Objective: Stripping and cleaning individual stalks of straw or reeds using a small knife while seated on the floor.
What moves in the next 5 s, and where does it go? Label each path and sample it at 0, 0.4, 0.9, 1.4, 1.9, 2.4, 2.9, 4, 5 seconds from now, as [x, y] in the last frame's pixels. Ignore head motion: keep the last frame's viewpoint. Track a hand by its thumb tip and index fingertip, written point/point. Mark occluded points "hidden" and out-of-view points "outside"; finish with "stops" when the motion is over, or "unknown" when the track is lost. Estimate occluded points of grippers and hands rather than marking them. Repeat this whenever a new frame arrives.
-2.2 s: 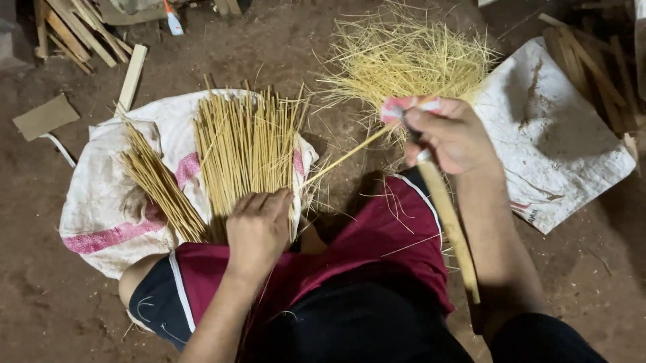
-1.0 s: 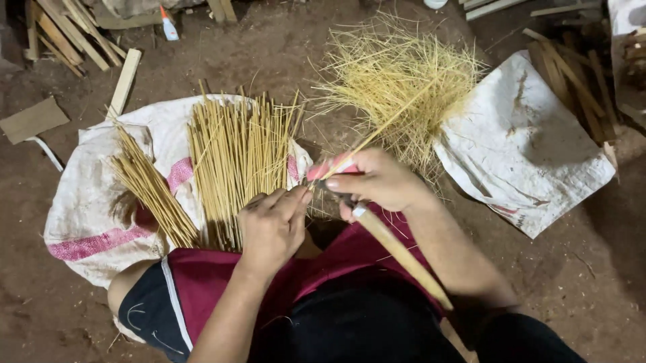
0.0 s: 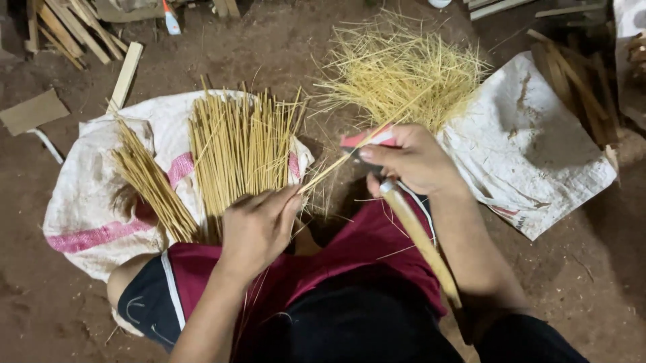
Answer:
knife with long wooden handle: [411, 220] [439, 202] [448, 202] [439, 204] [397, 208] [276, 200] [259, 200] [354, 197] [455, 210]
thin yellow reed stalk: [361, 144] [356, 153] [363, 148] [366, 147] [232, 130] hidden hidden hidden hidden
thin yellow reed stalk: hidden hidden hidden hidden hidden hidden hidden [255, 114] [371, 160]
left hand: [296, 202]/[298, 196] [289, 206]/[290, 203] [280, 203]/[281, 199] [278, 213]/[281, 210] [229, 214]/[230, 215] [178, 215]/[178, 220] [181, 203]/[178, 209] [245, 157]/[246, 152] [307, 214]/[311, 207]
right hand: [366, 153]/[352, 142] [408, 120]/[394, 109] [415, 122]/[401, 110] [414, 131]/[399, 119] [369, 118]/[372, 134] [205, 160]/[216, 159] [187, 168]/[196, 168] [308, 143]/[305, 146] [413, 131]/[405, 118]

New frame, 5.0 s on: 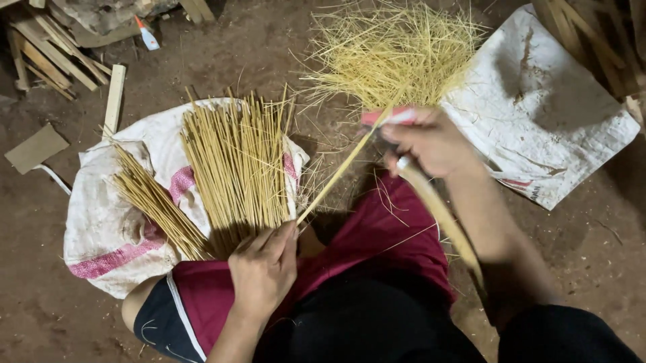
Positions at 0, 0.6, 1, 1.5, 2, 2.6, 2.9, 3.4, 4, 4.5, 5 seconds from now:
knife with long wooden handle: [441, 209] [420, 217] [423, 235] [413, 239] [478, 195] [468, 195] [414, 242] [437, 223] [480, 186] [457, 192] [419, 219]
thin yellow reed stalk: [346, 164] [354, 167] [367, 147] [374, 147] [364, 175] [342, 171] [241, 198] [359, 148] [331, 163] [346, 172] [361, 156]
left hand: [289, 228]/[291, 220] [301, 236]/[305, 230] [310, 237]/[318, 227] [320, 237]/[336, 237] [292, 253]/[303, 251] [278, 249]/[288, 254] [263, 189]/[265, 182] [288, 214]/[287, 206] [276, 235]/[280, 234] [283, 246]/[290, 245] [302, 235]/[305, 227]
right hand: [387, 127]/[375, 114] [374, 157]/[354, 146] [377, 167]/[360, 158] [357, 198]/[338, 187] [449, 97]/[431, 88] [432, 96]/[412, 85] [364, 158]/[345, 148] [384, 140]/[367, 127] [442, 89]/[428, 75] [415, 104]/[394, 92] [369, 166]/[354, 163]

